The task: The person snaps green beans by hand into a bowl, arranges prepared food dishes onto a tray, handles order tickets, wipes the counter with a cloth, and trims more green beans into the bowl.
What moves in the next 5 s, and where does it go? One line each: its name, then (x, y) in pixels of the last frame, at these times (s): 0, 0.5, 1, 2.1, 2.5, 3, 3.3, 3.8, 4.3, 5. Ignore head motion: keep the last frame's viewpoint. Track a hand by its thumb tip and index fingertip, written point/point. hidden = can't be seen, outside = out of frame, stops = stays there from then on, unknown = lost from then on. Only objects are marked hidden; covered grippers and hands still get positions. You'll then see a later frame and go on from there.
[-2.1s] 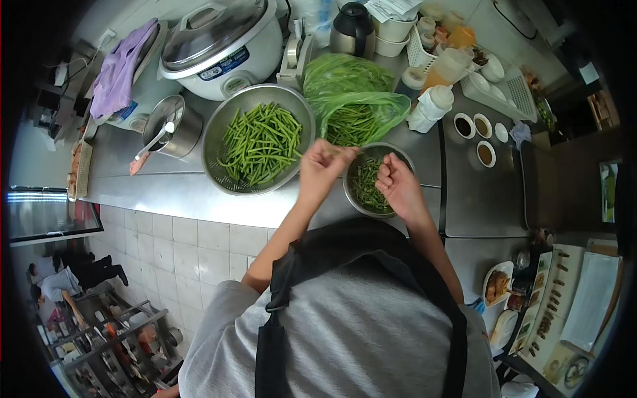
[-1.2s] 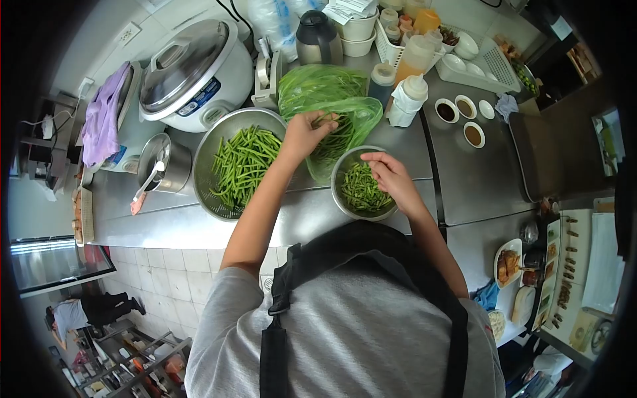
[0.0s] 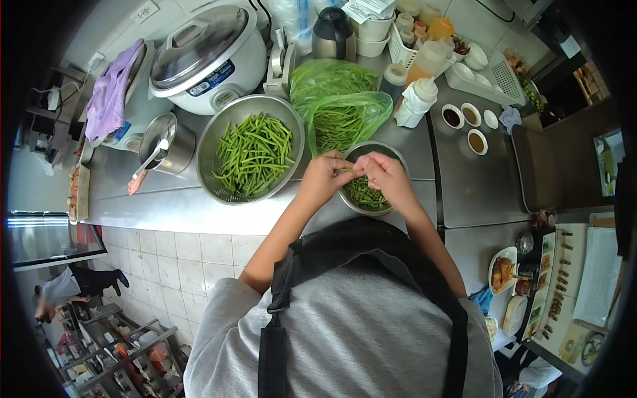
single green bean: (349, 169) (344, 161) (226, 131) hidden hidden hidden hidden hidden hidden hidden
single green bean: hidden hidden hidden (355, 163) (356, 169) (344, 186) (340, 152) (296, 138) (255, 140) hidden
left hand: (355, 176)/(355, 166) (357, 158)/(362, 160) (250, 151)/(240, 130) (354, 164)/(358, 160) (354, 166)/(354, 160) (349, 175)/(353, 167) (344, 129)/(342, 120) (302, 139)/(295, 119) (259, 145)/(255, 131) (138, 156)/(139, 158)
right hand: (363, 160)/(356, 167) (362, 169)/(353, 177) (374, 165)/(367, 164) (356, 171)/(358, 180) (371, 168)/(359, 177) (365, 187)/(355, 195) (366, 188)/(354, 188) (316, 174)/(314, 180) (308, 163)/(301, 173) (361, 170)/(364, 166)

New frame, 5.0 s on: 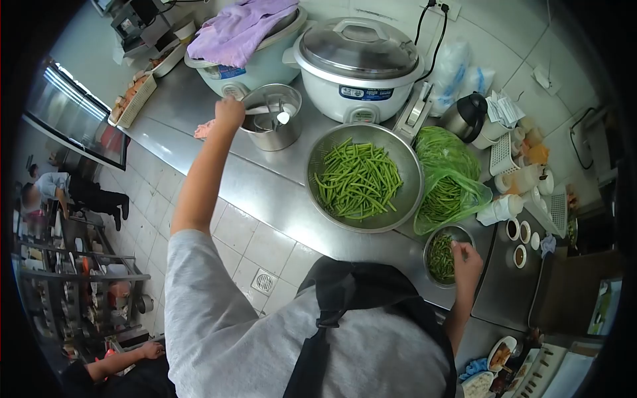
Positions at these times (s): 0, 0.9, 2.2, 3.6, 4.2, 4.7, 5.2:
white plastic rice paddle: (254, 110) (245, 109) (482, 392) outside outside outside (473, 397)
left hand: (239, 108)/(238, 110) (236, 144)/(233, 139) (481, 369)/(481, 363) (477, 376)/(480, 370) (472, 378)/(475, 368) (476, 377)/(481, 368) (471, 376)/(477, 368)
right hand: (454, 247)/(456, 245) (472, 256)/(477, 243) outside outside outside outside outside

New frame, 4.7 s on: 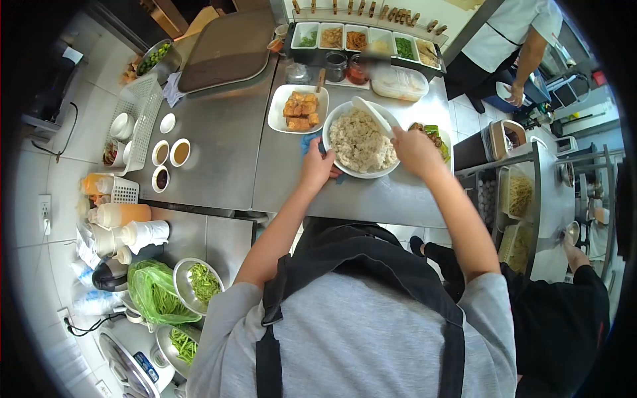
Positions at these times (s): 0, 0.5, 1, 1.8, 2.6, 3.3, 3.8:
white plastic rice paddle: (376, 118) (372, 130) (364, 131) (376, 157) (388, 172) (373, 147) (354, 129)
left hand: (334, 149)/(323, 138) (333, 161)/(323, 147) (321, 155)/(322, 144) (321, 152)/(319, 145) (325, 150)/(322, 144) (333, 166)/(328, 162) (322, 164)/(320, 156)
right hand: (395, 140)/(398, 133) (395, 151)/(401, 148) (391, 144)/(380, 134) (403, 174)/(391, 160) (419, 181)/(407, 168) (397, 150)/(402, 145) (370, 131)/(380, 131)

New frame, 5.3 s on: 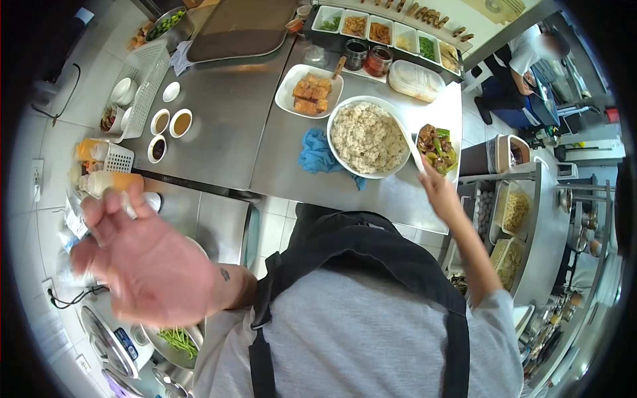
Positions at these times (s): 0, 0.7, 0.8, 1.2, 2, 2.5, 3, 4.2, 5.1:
white plastic rice paddle: (410, 144) (374, 153) (369, 143) (259, 187) (171, 377) stops
blue cleaning cloth: (317, 151) (317, 151) (317, 151) (317, 151) (308, 155) (316, 182) (437, 162) (428, 78) (369, 91)
left hand: (116, 304)/(83, 268) (299, 204)/(301, 188) (313, 220)/(314, 207) (294, 232)/(293, 226) (170, 385)/(169, 380) (102, 353)/(94, 342) (333, 155)/(326, 141) (371, 155)/(370, 147) (253, 211)/(250, 210)
right hand: (421, 176)/(423, 157) (407, 192)/(402, 171) (402, 187)/(396, 164) (317, 249)/(290, 225) (303, 161)/(304, 131) (321, 176)/(327, 174) (459, 128)/(437, 128) (434, 48)/(428, 51) (366, 88)/(364, 82)

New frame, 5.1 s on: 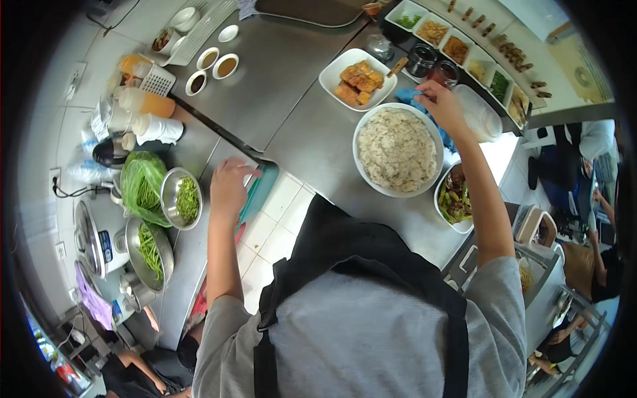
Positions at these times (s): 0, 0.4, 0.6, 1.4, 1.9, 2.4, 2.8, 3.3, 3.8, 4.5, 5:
blue cleaning cloth: (418, 103) (420, 109) (421, 111) (424, 122) (413, 188) (278, 187) (258, 146) (269, 137) stops
large round white bowl of rice: (397, 149) (397, 150) (397, 153) (372, 153) (380, 143) (380, 143) (380, 143) (380, 143) (380, 143) (380, 143) (395, 110)
square white dish of fried rolls: (358, 81) (358, 81) (358, 81) (358, 81) (358, 81) (358, 81) (358, 81) (358, 81) (355, 73) (326, 72) (326, 72)
small metal spoon: hidden hidden hidden hidden hidden hidden hidden (463, 51) (471, 46) (464, 58) (469, 64)
left hand: (254, 176)/(252, 174) (350, 121)/(349, 116) (372, 116)/(367, 112) (326, 151)/(319, 148) (349, 178)/(357, 176) (249, 166)/(268, 163) (251, 146)/(249, 157) (247, 108)/(240, 108) (325, 62)/(327, 56) (330, 142)/(336, 150) (357, 111)/(360, 112)
right hand: (416, 100)/(417, 92) (390, 101)/(391, 99) (385, 106)/(386, 104) (420, 145)/(426, 145) (372, 209)/(374, 206) (315, 231)/(306, 215) (452, 74)/(452, 67) (463, 46)/(461, 48) (482, 55)/(478, 45) (471, 64)/(469, 60) (481, 79)/(477, 70)

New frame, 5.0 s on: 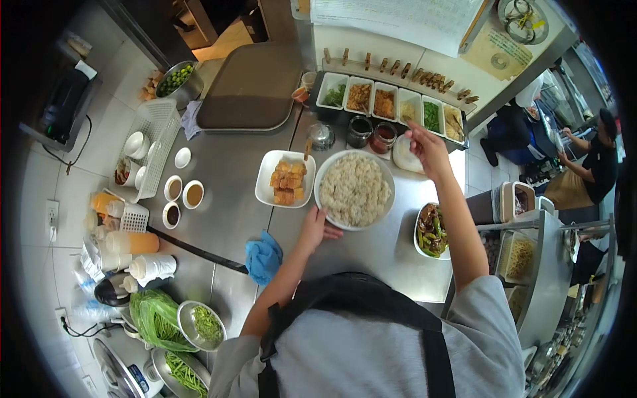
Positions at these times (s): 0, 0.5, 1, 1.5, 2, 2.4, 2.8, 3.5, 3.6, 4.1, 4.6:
blue cleaning cloth: (264, 259) (264, 259) (264, 262) (274, 270) (276, 266) (276, 268) (283, 262) (296, 252) (313, 252) (429, 297) (469, 288)
white dish of meat and green vegetable stir-fry: (432, 231) (432, 231) (432, 231) (432, 231) (432, 231) (432, 231) (432, 231) (432, 231) (432, 231) (432, 231) (416, 241)
small metal spoon: (401, 121) (379, 163) (362, 162) (381, 186) (364, 161) (368, 192) (375, 195) (402, 115) hidden hidden hidden
left hand: (325, 206)/(327, 203) (286, 239)/(283, 229) (267, 259)/(260, 252) (265, 251)/(264, 254) (271, 255)/(266, 255) (265, 254)/(266, 255) (276, 248)/(275, 250) (287, 257)/(282, 257) (301, 254)/(296, 257) (403, 249)/(402, 240) (393, 248)/(394, 243)
right hand: (416, 132)/(409, 123) (400, 181)/(394, 171) (385, 178)/(379, 168) (404, 201)/(398, 191) (385, 176)/(378, 166) (387, 212)/(381, 198) (396, 213)/(391, 198) (396, 127)/(403, 122) (379, 209)/(375, 195) (443, 305)/(438, 304) (474, 275)/(476, 272)

